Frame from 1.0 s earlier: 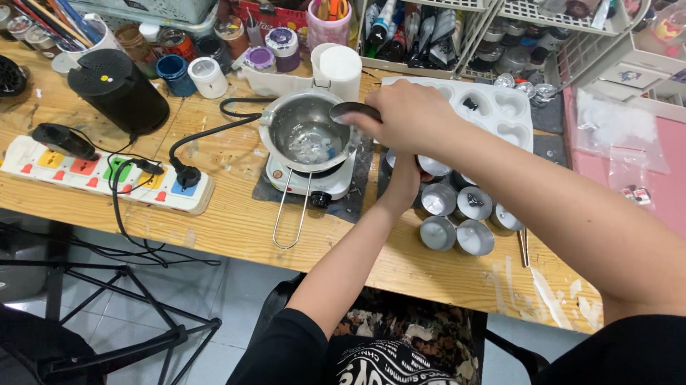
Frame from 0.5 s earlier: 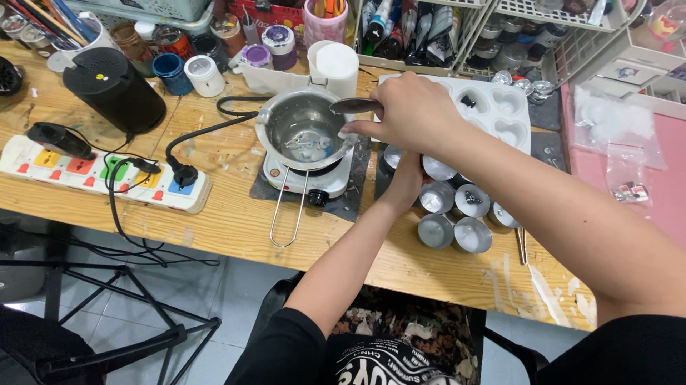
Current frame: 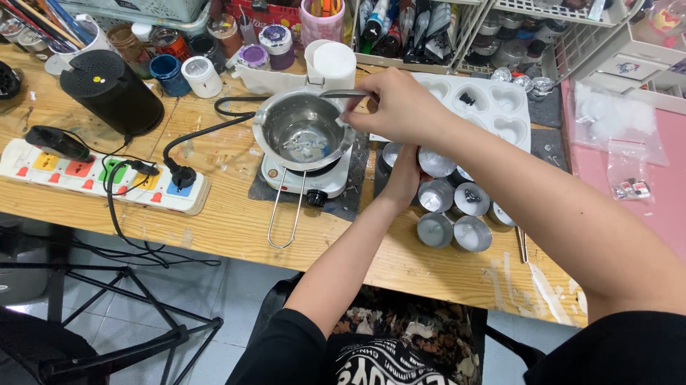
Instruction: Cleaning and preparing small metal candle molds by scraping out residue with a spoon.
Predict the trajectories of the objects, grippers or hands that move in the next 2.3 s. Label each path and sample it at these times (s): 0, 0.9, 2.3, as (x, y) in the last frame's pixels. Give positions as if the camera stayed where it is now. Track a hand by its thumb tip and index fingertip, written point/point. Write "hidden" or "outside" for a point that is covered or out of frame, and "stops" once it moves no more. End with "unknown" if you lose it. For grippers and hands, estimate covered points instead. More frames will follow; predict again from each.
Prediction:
metal spoon: (349, 95) (468, 132) (452, 154)
left hand: (416, 135)/(432, 144) (410, 127)/(440, 127) (419, 138)/(450, 152)
right hand: (350, 121)/(353, 112) (491, 142)/(489, 132) (465, 174)/(460, 173)

